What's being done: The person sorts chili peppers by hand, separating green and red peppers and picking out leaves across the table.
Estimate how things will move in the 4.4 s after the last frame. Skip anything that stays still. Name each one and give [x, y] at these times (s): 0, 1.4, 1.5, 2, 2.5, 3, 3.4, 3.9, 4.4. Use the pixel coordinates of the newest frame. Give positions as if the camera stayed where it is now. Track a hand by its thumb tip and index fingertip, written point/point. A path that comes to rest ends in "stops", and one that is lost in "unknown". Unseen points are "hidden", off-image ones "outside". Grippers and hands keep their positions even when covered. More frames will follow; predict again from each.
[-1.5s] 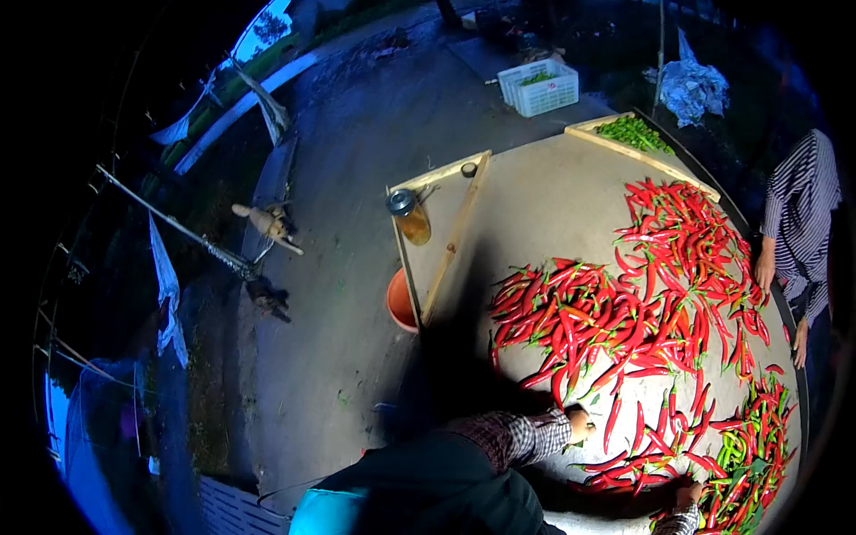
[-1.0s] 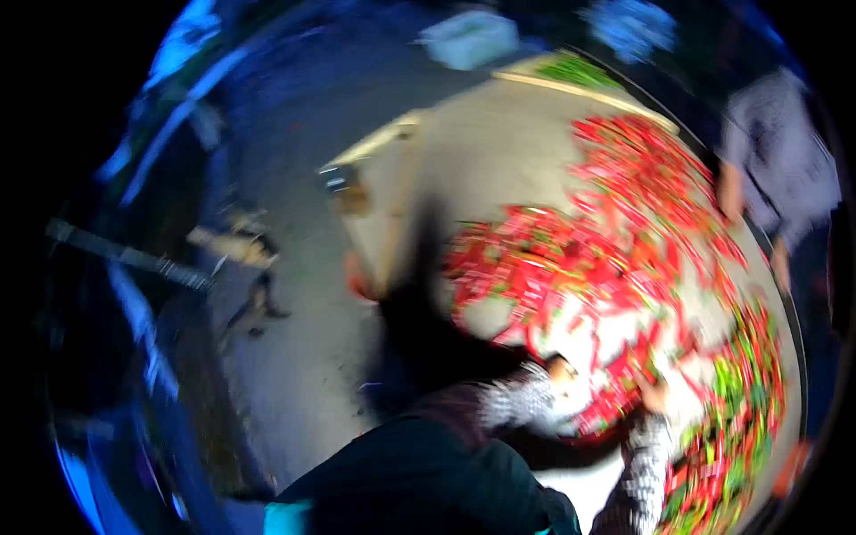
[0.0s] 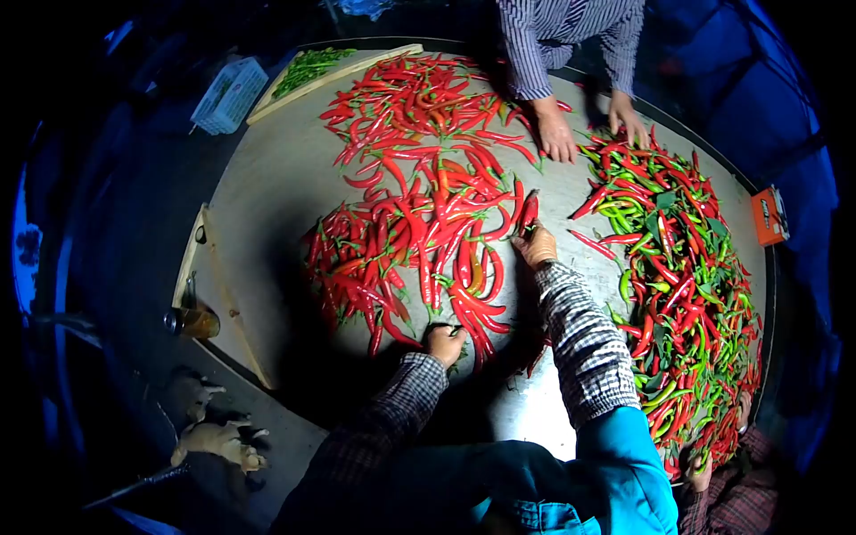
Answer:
long red chili pepper: [591, 243] [591, 243] [591, 243] [579, 235] [535, 258] [495, 299] [510, 291] stops
handful of red chili peppers: [526, 213] [447, 279] [451, 264] hidden hidden hidden hidden hidden hidden
left hand: [465, 328]/[457, 339] [482, 343]/[479, 331] [477, 330]/[470, 324] [474, 318]/[463, 317] [475, 325]/[464, 318] stops
right hand: [514, 242]/[526, 224] [441, 307]/[448, 273] [466, 292]/[468, 273] [588, 265]/[591, 256] [621, 246]/[621, 242] [531, 292]/[520, 278] [595, 228]/[595, 214] [616, 249]/[624, 246] [555, 291]/[554, 282]

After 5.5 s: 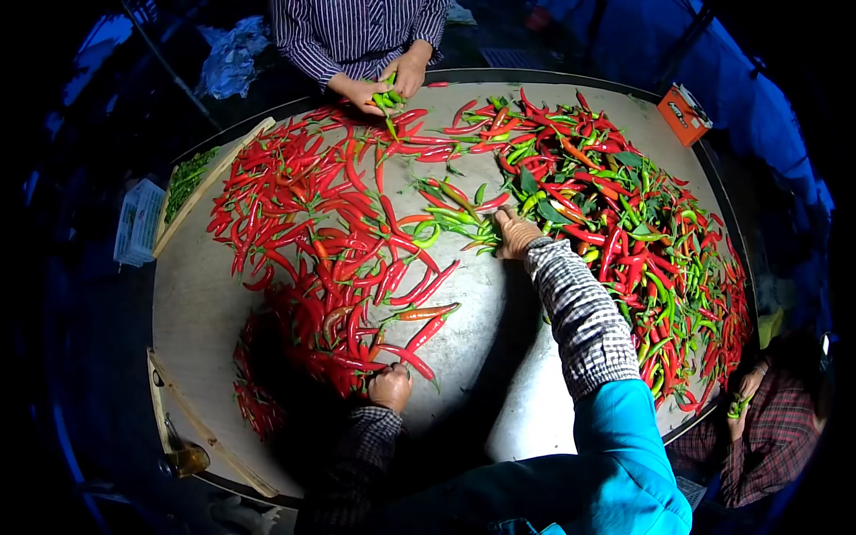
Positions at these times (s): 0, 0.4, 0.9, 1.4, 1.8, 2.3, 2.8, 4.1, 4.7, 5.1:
handful of green chili peppers: [487, 238] [487, 239] [501, 266] [492, 288] [495, 267] [481, 265] [508, 265] hidden hidden hidden
right hand: [500, 254]/[495, 216] [499, 255]/[492, 215] [503, 284]/[510, 253] [497, 309]/[503, 295] [491, 278]/[506, 271] [483, 280]/[484, 259] [496, 275]/[495, 261] [653, 448]/[663, 447] [478, 271]/[481, 266] [433, 233]/[451, 210]

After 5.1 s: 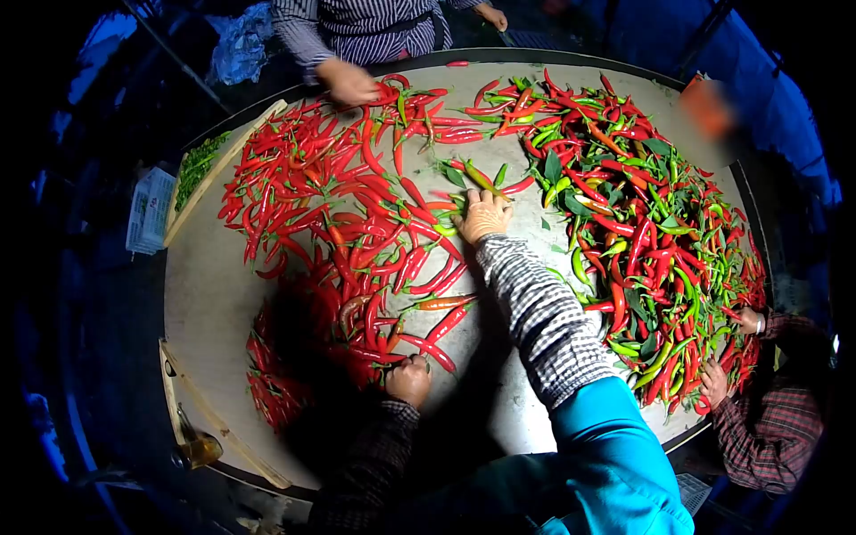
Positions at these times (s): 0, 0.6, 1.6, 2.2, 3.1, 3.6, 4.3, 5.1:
bunch of pepper leaves: [416, 356] [413, 357] [479, 391] [486, 392] [488, 387] [491, 392] [448, 394] [450, 395]
handful of green chili peppers: hidden [556, 311] [518, 375] [543, 379] [560, 333] [501, 363] [480, 242] [556, 263]
small orange-red chili pepper: hidden hidden hidden hidden [483, 226] [483, 226] [476, 220] [495, 243]
left hand: [430, 369]/[416, 367] [429, 368]/[416, 367] [470, 360]/[471, 363] [491, 407]/[489, 396] [487, 395]/[482, 379] [493, 369]/[497, 372] [457, 391]/[456, 387] [458, 389]/[454, 387]
right hand: [455, 219]/[475, 194] [555, 286]/[554, 282] [511, 401]/[512, 360] [530, 387]/[536, 379] [555, 353]/[567, 340] [497, 379]/[500, 373] [485, 255]/[489, 232] [544, 281]/[549, 270]

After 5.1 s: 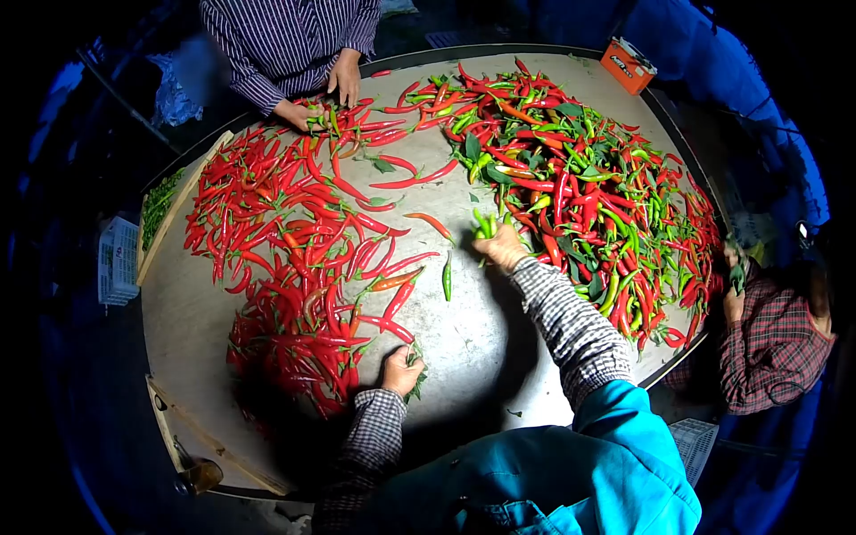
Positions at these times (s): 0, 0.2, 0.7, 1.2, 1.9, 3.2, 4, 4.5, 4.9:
bunch of pepper leaves: [416, 366] [415, 368] [416, 368] [415, 368] [412, 377] [414, 369] [413, 370] [435, 383] [498, 391]
handful of green chili peppers: [484, 226] [507, 218] [438, 270] [454, 308] [610, 446] hidden hidden hidden hidden
handful of green chili peppers: hidden hidden hidden hidden hidden [532, 323] [610, 345] [568, 327] [517, 396]
left hand: [421, 359]/[418, 358] [420, 359]/[419, 356] [420, 359]/[417, 355] [421, 360]/[419, 353] [423, 358]/[421, 357] [421, 356]/[420, 357] [422, 355]/[420, 357] [448, 359]/[445, 357] [505, 373]/[513, 370]
right hand: [476, 244]/[481, 234] [504, 240]/[519, 222] [443, 284]/[454, 266] [458, 322]/[465, 301] [611, 446]/[601, 437] [534, 327]/[541, 310] [613, 331]/[601, 338] [554, 331]/[556, 323] [513, 400]/[513, 392]

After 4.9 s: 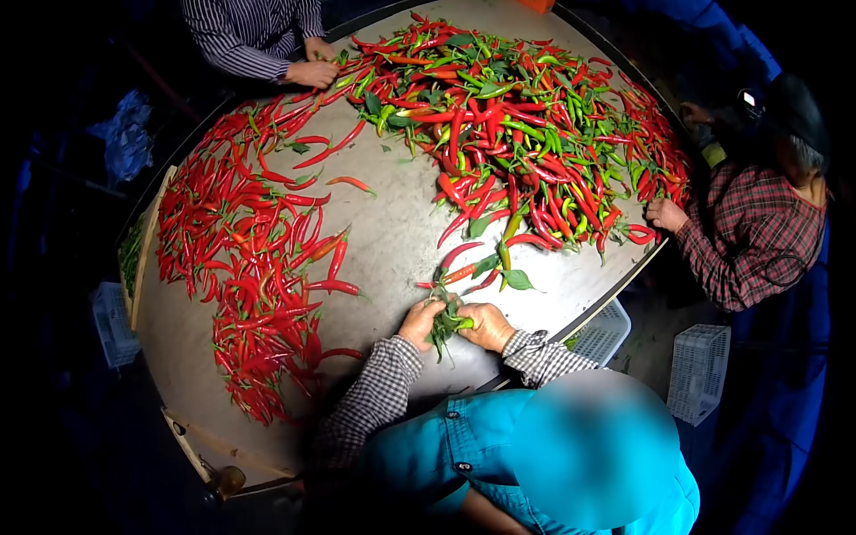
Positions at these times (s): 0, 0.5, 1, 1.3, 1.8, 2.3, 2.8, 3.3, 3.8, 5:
bunch of pepper leaves: [443, 321] [444, 340] [434, 330] [437, 319] [428, 321] [403, 320] [411, 315] [419, 336] [429, 354] [428, 349]
handful of green chili peppers: [463, 322] [477, 294] [465, 314] [466, 319] [483, 311] [500, 304] [492, 288] [505, 294] [493, 314] [650, 417]
curved orange-red chili pepper: [455, 276] [437, 282] [459, 283] stops
slender red chili pepper: hidden hidden hidden [484, 345] [493, 337] [497, 336] [489, 331] [504, 339] [492, 361] [622, 437]
left hand: [444, 302]/[454, 297] [443, 321]/[452, 322] [434, 328]/[434, 333] [438, 327]/[430, 328] [441, 325]/[438, 321] [402, 317]/[395, 308] [418, 334]/[403, 319] [410, 355]/[403, 349] [427, 347]/[429, 337] [423, 348]/[423, 347]
right hand: [460, 328]/[457, 319] [468, 306]/[462, 283] [462, 326]/[464, 315] [458, 340]/[460, 336] [463, 328]/[460, 331] [483, 316]/[480, 313] [489, 297]/[499, 282] [491, 312]/[490, 303] [475, 335]/[471, 325] [638, 419]/[646, 422]

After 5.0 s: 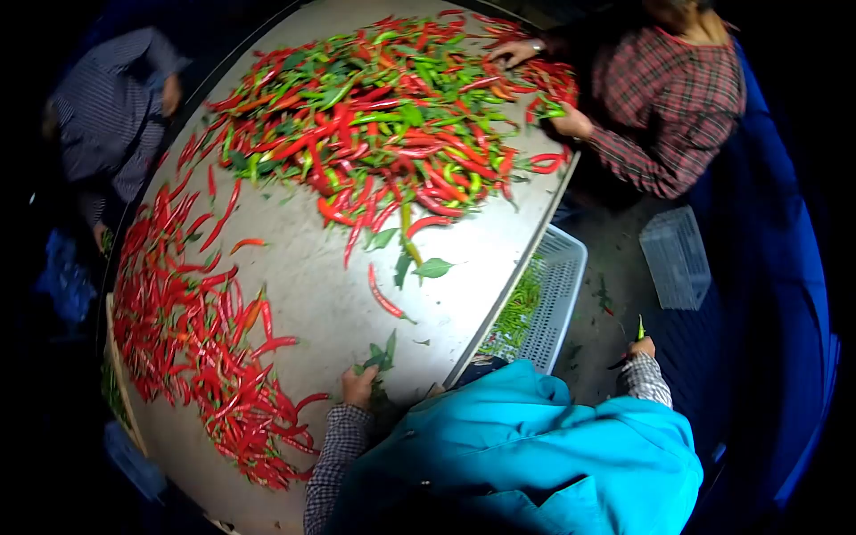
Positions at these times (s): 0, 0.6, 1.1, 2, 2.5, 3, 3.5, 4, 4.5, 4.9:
bunch of pepper leaves: [379, 365] [378, 368] [378, 368] [376, 369] [382, 359] [369, 337] [382, 348] [394, 365] [387, 382] [426, 376]
handful of green chili peppers: [639, 330] [466, 274] [404, 311] [444, 245] [428, 276] [383, 292] [378, 290] [396, 337] [360, 306] [391, 226]
slender red chili pepper: [621, 361] [450, 308] [399, 352] [406, 339] stops
left hand: [374, 366]/[374, 365] [373, 368]/[374, 366] [374, 365]/[371, 364] [374, 366]/[373, 363] [377, 349]/[379, 345] [351, 336]/[353, 331] [357, 329]/[370, 329] [382, 347]/[389, 344] [375, 362]/[380, 363] [424, 361]/[431, 355]
right hand: [629, 337]/[638, 336] [452, 280]/[446, 276] [398, 329]/[395, 322] [429, 252]/[436, 246] [427, 297]/[426, 279] [380, 308]/[373, 295] [376, 309]/[374, 293] [403, 354]/[392, 345] [367, 315]/[359, 305] [377, 245]/[382, 236]

